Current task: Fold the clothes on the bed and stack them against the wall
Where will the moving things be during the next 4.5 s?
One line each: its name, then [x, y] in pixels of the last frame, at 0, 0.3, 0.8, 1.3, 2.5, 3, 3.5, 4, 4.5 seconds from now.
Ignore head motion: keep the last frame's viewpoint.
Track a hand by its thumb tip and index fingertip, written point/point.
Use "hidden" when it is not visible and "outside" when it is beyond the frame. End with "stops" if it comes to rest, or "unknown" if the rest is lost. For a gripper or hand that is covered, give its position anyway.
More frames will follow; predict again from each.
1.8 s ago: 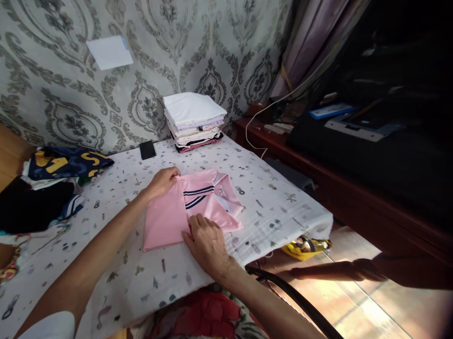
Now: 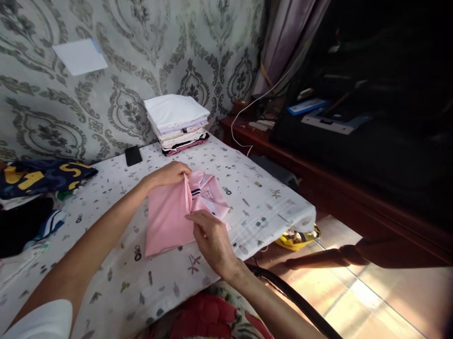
pink polo shirt: [184, 211] [189, 212] [193, 210] [188, 206] [185, 207] [188, 210] [189, 210] [204, 200] [202, 199]
left hand: [180, 178]/[187, 184] [198, 173]/[203, 179] [199, 177]/[204, 166] [175, 255]/[185, 245] [145, 230]/[151, 241] [161, 184]/[156, 185] [166, 199]/[163, 198] [197, 186]/[190, 182] [209, 218]/[213, 210]
right hand: [197, 224]/[181, 218] [221, 217]/[206, 207] [226, 213]/[217, 204] [194, 200]/[185, 192] [168, 238]/[168, 243] [168, 208]/[170, 194] unknown

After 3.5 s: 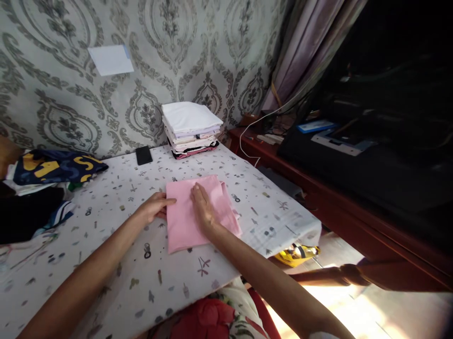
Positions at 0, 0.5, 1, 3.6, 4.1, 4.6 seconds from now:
pink polo shirt: [200, 213] [217, 205] [217, 204] [190, 112] [191, 111] hidden
left hand: [179, 200]/[174, 199] [210, 190]/[203, 186] [223, 223]/[226, 216] unknown

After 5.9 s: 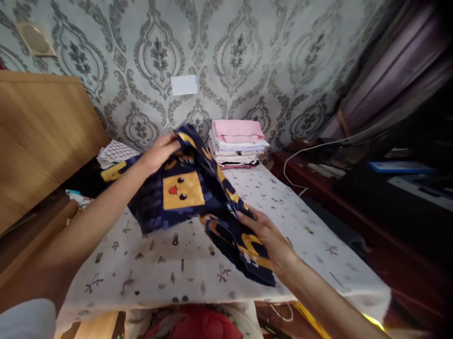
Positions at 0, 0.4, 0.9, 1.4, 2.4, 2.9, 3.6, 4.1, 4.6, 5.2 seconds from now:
navy shirt with yellow lettering: [195, 193] [198, 227] [194, 228] [196, 225] [198, 210] [196, 213] [198, 218] [195, 221] [195, 217] [195, 222]
left hand: [184, 140]/[187, 139] [170, 189]/[173, 186] [155, 184]/[156, 180] [150, 175]/[150, 177] [157, 216]/[153, 216] [144, 226]/[140, 220] [188, 201]/[186, 190] [157, 179]/[156, 175] [154, 177]/[154, 179] [152, 189]/[152, 192]
right hand: [232, 213]/[228, 207] [251, 231]/[250, 221] [220, 183]/[213, 179] [234, 172]/[231, 173] [252, 260]/[251, 250] [259, 264]/[255, 266] [212, 189]/[208, 184] [219, 174]/[214, 174] [226, 157]/[220, 156] [227, 182]/[225, 185]

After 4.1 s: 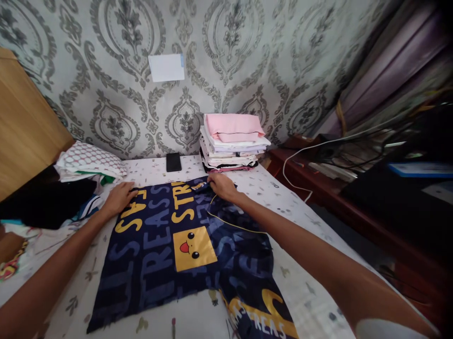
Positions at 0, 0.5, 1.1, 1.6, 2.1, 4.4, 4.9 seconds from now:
navy shirt with yellow lettering: [188, 245] [186, 245] [187, 252] [185, 252] [187, 249] [181, 227] [180, 224]
left hand: [137, 191]/[136, 185] [130, 191]/[131, 194] [128, 208]/[130, 210] [128, 209]/[130, 211] [125, 211]/[127, 211] [130, 238]/[131, 236] unknown
right hand: [214, 181]/[208, 181] [222, 162]/[215, 161] [225, 194]/[222, 197] [231, 180]/[234, 181] [233, 187]/[230, 183] [235, 197]/[237, 203] [238, 214]/[226, 211]

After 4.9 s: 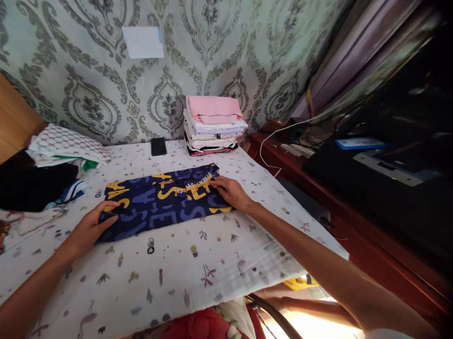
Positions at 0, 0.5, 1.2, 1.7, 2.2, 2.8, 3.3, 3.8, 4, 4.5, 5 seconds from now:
navy shirt with yellow lettering: [166, 200] [168, 197] [174, 197] [174, 197] [175, 195] [192, 195] [192, 194] [190, 193] [193, 193] [187, 194] [192, 199]
right hand: [217, 187]/[207, 185] [210, 185]/[205, 178] [192, 196]/[188, 184] [96, 243]/[106, 231] [120, 217]/[116, 215] [179, 211]/[179, 205] [188, 205]/[185, 198] [164, 232]/[165, 217] [153, 232]/[154, 222] [162, 221]/[153, 221] [184, 214]/[183, 214]

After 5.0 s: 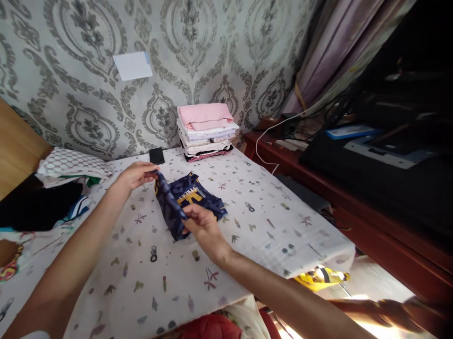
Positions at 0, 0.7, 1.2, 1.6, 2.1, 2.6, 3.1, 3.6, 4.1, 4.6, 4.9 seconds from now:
navy shirt with yellow lettering: [187, 204] [198, 205] [193, 204] [196, 202] [199, 206] [200, 209] [198, 204] [216, 181] [227, 168] [228, 165] [222, 130]
right hand: [180, 219]/[180, 219] [229, 204]/[228, 200] [184, 194]/[180, 189] [179, 190]/[176, 180] [200, 175]/[195, 170] [183, 190]/[172, 176] [185, 183]/[183, 182] [222, 158]/[220, 158] [229, 147]/[227, 149] [231, 142]/[228, 144] [238, 111]/[235, 111]

